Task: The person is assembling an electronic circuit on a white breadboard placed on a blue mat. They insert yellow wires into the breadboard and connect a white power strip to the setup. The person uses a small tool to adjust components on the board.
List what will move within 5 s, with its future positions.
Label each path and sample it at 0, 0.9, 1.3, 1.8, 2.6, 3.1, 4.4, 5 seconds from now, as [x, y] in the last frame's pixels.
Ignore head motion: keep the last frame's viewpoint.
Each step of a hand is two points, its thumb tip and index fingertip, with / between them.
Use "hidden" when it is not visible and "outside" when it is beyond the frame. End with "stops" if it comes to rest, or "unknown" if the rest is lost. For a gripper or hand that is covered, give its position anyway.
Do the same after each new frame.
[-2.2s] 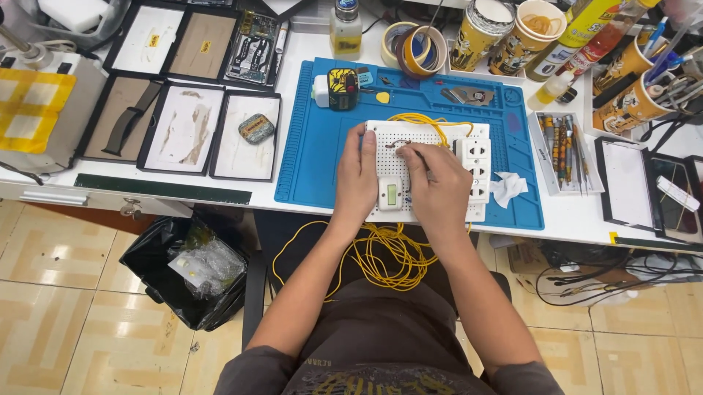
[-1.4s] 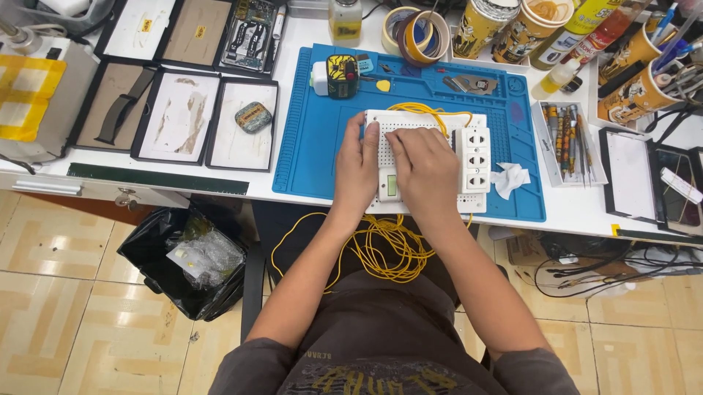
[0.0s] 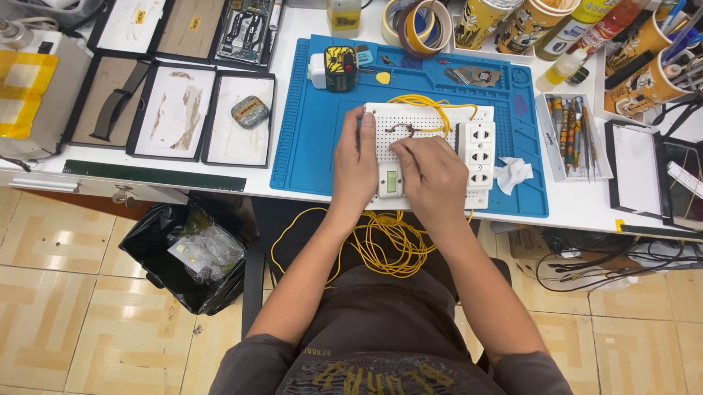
right hand: [396, 144]/[393, 146] [398, 138]/[395, 142] [414, 135]/[404, 138] [397, 136]/[394, 140] [388, 137]/[388, 141] [392, 134]/[390, 139] [396, 137]/[395, 144] [426, 129]/[417, 135]

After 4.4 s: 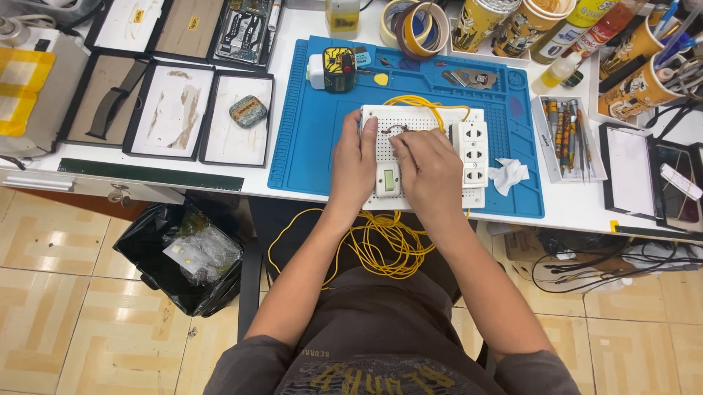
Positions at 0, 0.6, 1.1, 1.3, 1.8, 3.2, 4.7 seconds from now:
small thin metal tool: hidden [408, 138] [409, 137] [409, 136] [410, 135] [420, 134] [474, 159]
right hand: [393, 137]/[393, 145] [423, 130]/[415, 136] [399, 133]/[396, 140] [390, 134]/[389, 139] [421, 133]/[414, 138] [434, 134]/[423, 138] [498, 149]/[479, 156]

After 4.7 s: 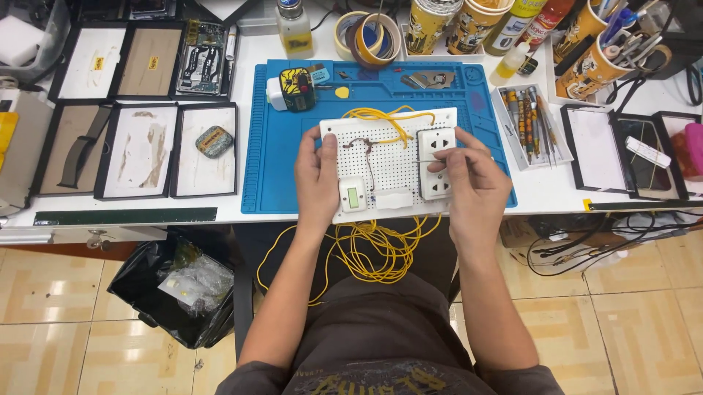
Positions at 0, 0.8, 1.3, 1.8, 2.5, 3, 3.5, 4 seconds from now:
white breadboard with power strip and yellow wires: [390, 165] [379, 175] stops
small thin metal tool: [432, 161] [399, 163] [395, 161] [396, 164] [392, 161] [390, 176] [373, 177] [373, 170]
left hand: [328, 138]/[334, 130] [325, 152]/[322, 139] stops
right hand: [452, 149]/[437, 157] [404, 167]/[402, 165] [401, 161]/[400, 161] [407, 163]/[401, 165] [396, 160]/[396, 164] [401, 178]/[395, 178] [380, 178]/[379, 178] [386, 174]/[383, 172]

